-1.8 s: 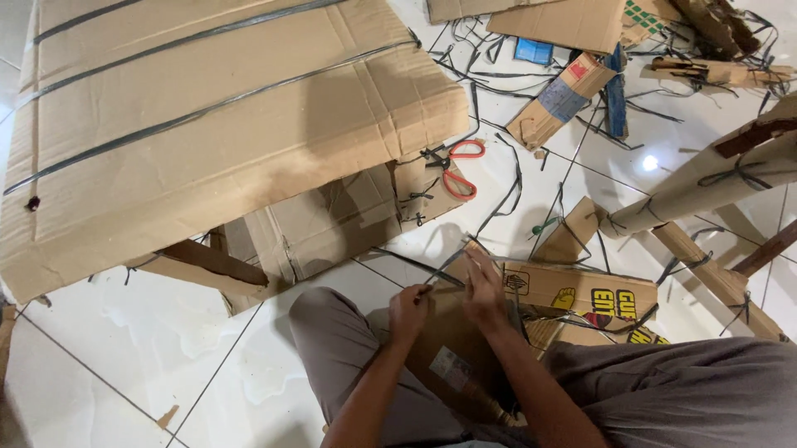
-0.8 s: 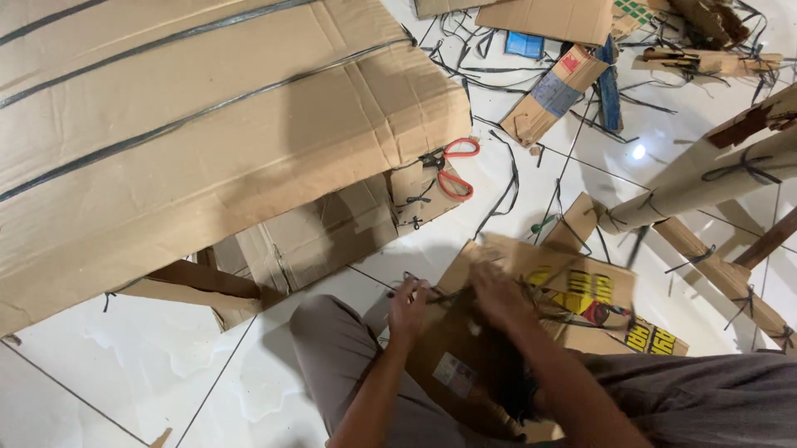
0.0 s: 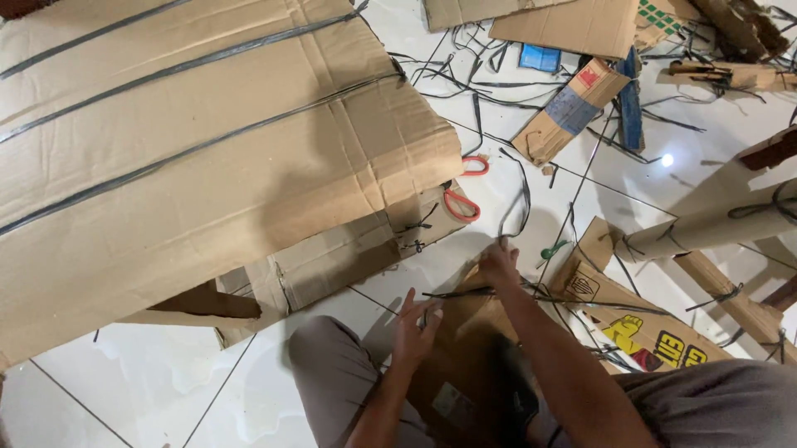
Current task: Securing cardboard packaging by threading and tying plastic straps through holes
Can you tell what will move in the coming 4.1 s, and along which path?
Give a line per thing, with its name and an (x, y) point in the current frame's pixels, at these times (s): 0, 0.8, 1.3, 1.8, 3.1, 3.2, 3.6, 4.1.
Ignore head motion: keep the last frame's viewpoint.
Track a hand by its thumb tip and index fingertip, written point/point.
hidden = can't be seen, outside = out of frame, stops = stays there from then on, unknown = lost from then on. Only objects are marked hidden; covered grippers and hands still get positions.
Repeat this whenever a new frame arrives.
short black plastic strap: (506, 230) (437, 223) (369, 316) (443, 300) (481, 305) (480, 307) (502, 340) (468, 266)
thin black plastic strap offcut: (569, 221) (569, 221) (569, 221) (569, 221) (569, 221) (569, 221) (579, 225) (546, 273)
left hand: (440, 308)/(437, 300) (405, 311)/(407, 300) (373, 320)/(376, 315) (431, 305)/(429, 310) (483, 304)/(477, 300) (487, 293)/(481, 312) (499, 335)/(487, 328) (489, 281)/(465, 258)
right hand: (478, 258)/(485, 245) (448, 243)/(449, 234) (373, 308)/(377, 307) (457, 304)/(459, 298) (487, 300)/(486, 308) (490, 302)/(490, 304) (590, 259)/(589, 253) (577, 252)/(576, 246)

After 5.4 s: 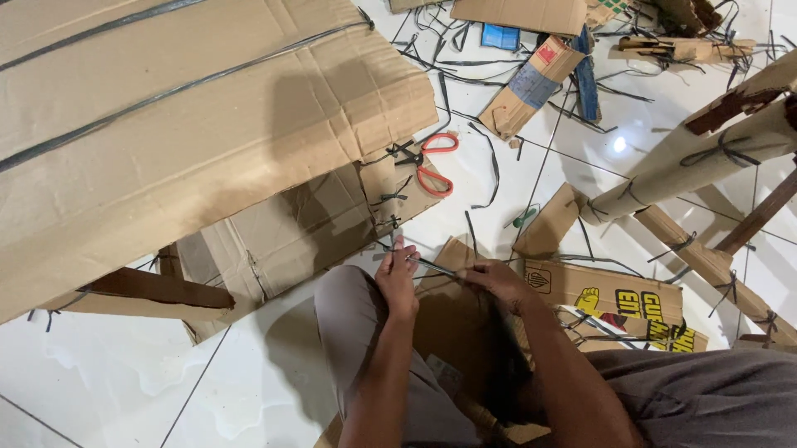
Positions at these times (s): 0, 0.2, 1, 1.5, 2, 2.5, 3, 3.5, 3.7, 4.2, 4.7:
cardboard-wrapped wooden chair: (193, 118) (193, 118) (193, 118) (236, 118) (265, 62) (247, 68) (254, 100) stops
short black plastic strap: (436, 275) (441, 274) (408, 210) hidden hidden hidden (269, 244) (271, 252) (286, 266) (318, 275) (377, 258)
left hand: (399, 245)/(399, 239) (394, 248)/(397, 243) (262, 288)/(235, 282) (156, 291)/(135, 293) (264, 265)/(238, 258) (300, 256)/(258, 252) (266, 251)/(270, 237) (240, 263)/(248, 267) (246, 291)/(254, 293) (303, 280)/(311, 288) (376, 269)/(371, 265)
right hand: (459, 274)/(465, 271) (465, 260)/(463, 256) (418, 175)/(415, 183) (458, 154)/(452, 145) (427, 88)/(427, 80) (310, 216)/(317, 217) (307, 209)/(315, 211) (311, 221)/(321, 224) (327, 236)/(337, 239) (321, 263)/(329, 279) (382, 265)/(378, 267)

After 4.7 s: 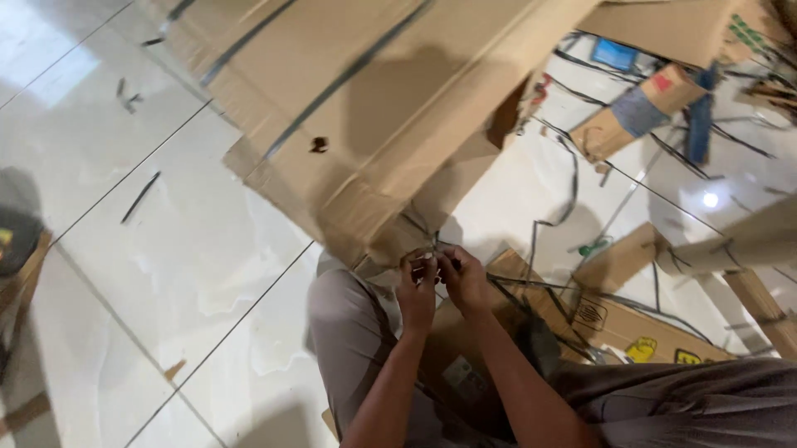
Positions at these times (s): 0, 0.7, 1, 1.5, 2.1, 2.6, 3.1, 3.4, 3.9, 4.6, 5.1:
short black plastic strap: (435, 249) (494, 284) (488, 285) (488, 269) (477, 246) (483, 246) (482, 251) (484, 254) (486, 259) stops
curved black plastic strap: (572, 199) (572, 199) (572, 199) (566, 213) (531, 240) (521, 242) (524, 240) (526, 240) (512, 249) (496, 263) (491, 263)
left hand: (431, 259)/(426, 253) (477, 265)/(479, 270) (486, 273)/(476, 263) (489, 276)/(487, 274) (478, 252)/(477, 252) (477, 256)/(479, 258) (481, 258)/(482, 258) (483, 259)/(486, 258) (479, 258)/(487, 278) (477, 255)/(479, 255) (482, 259)/(482, 265)
right hand: (438, 256)/(433, 257) (517, 288)/(517, 290) (556, 264)/(564, 252) (565, 255)/(573, 242) (508, 239)/(504, 232) (492, 250)/(495, 248) (490, 251)/(494, 240) (491, 250)/(491, 250) (499, 260)/(496, 265) (483, 271)/(496, 265) (504, 273)/(496, 267)

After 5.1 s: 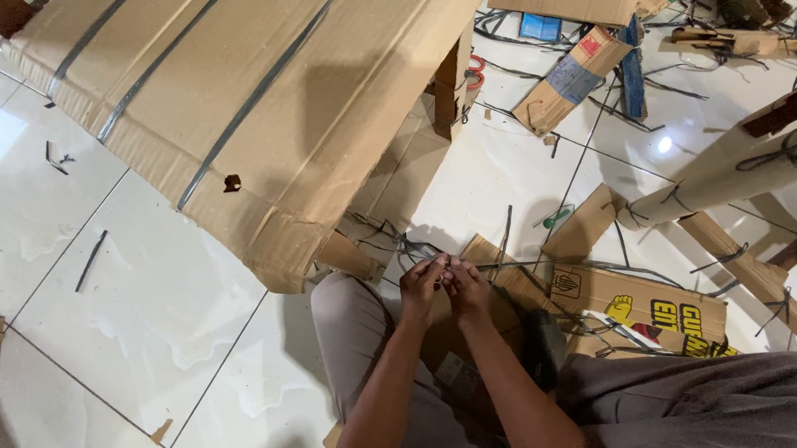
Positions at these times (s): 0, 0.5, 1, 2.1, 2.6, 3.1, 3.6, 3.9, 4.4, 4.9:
left hand: (439, 259)/(441, 265) (436, 253)/(438, 263) (438, 256)/(440, 266) (430, 266)/(430, 264) (431, 263)/(429, 256) (428, 259)/(424, 257) (435, 264)/(437, 260) (428, 263)/(433, 258) (438, 263)/(439, 253) (422, 250)/(424, 249)
right hand: (466, 267)/(459, 262) (443, 269)/(450, 262) (452, 264)/(453, 271) (444, 262)/(448, 265) (446, 260)/(448, 262) (436, 269)/(439, 261) (450, 265)/(446, 259) (440, 267)/(436, 265) (448, 258)/(451, 254) (439, 267)/(442, 266)

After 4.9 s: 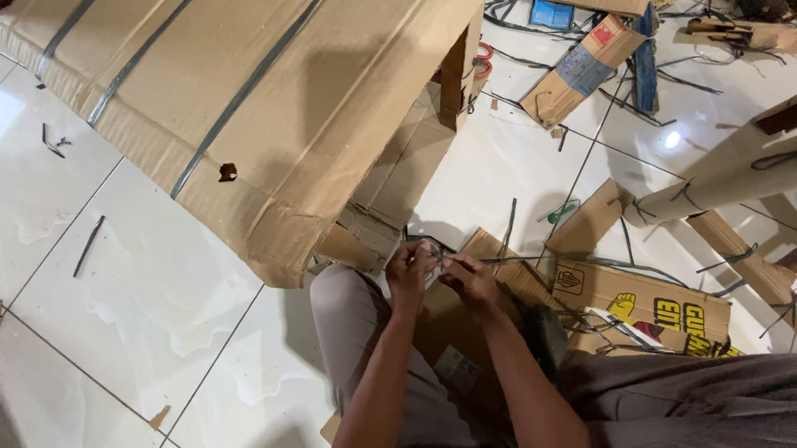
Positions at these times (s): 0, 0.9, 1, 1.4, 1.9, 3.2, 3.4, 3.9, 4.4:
short black plastic strap: (436, 256) (449, 255) (449, 257) (465, 271) (427, 256) (385, 269) (371, 266) (298, 258) (294, 252)
curved black plastic strap: (445, 258) (460, 250) (460, 252) (473, 252) (439, 274) (397, 276) (389, 260) hidden hidden
left hand: (426, 246)/(428, 245) (449, 270)/(455, 250) (449, 266)/(450, 266) (464, 287)/(462, 292) (426, 253)/(420, 241) (376, 254)/(379, 262) (348, 267)/(357, 271) (290, 271)/(289, 255) (289, 257)/(294, 258)
right hand: (443, 263)/(445, 263) (453, 262)/(457, 270) (456, 259)/(458, 270) (474, 254)/(476, 249) (432, 265)/(433, 269) (398, 268)/(395, 277) (406, 257)/(398, 262) (368, 201)/(365, 202) (356, 214)/(354, 216)

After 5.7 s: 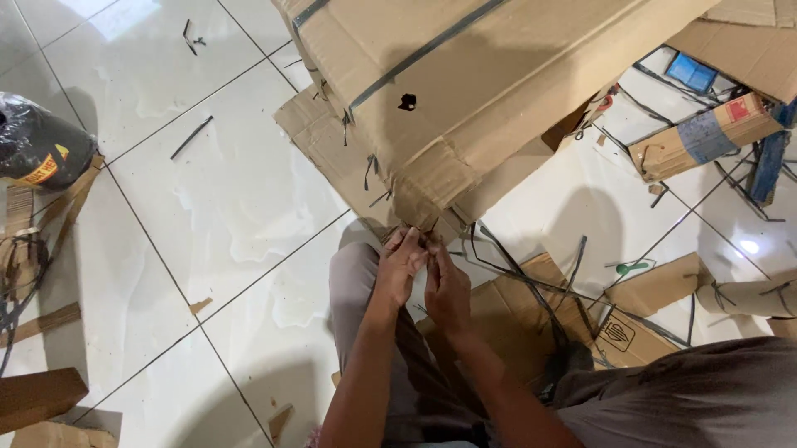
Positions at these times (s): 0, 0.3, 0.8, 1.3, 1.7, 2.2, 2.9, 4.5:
short black plastic strap: (422, 236) (422, 241) (421, 235) (425, 236) (421, 231) (421, 232) (420, 231) (405, 219)
left hand: (413, 227)/(421, 240) (412, 235)/(419, 242) (426, 254)/(430, 250) (425, 255)/(430, 257) (411, 243)/(420, 248) (401, 231)/(424, 230) (420, 237)/(426, 229) (381, 212)/(389, 209)
right hand: (432, 260)/(426, 244) (425, 271)/(417, 266) (421, 233)/(426, 233) (425, 232)/(426, 240) (434, 238)/(427, 238) (429, 234)/(427, 235) (431, 230)/(432, 240) (463, 204)/(465, 192)

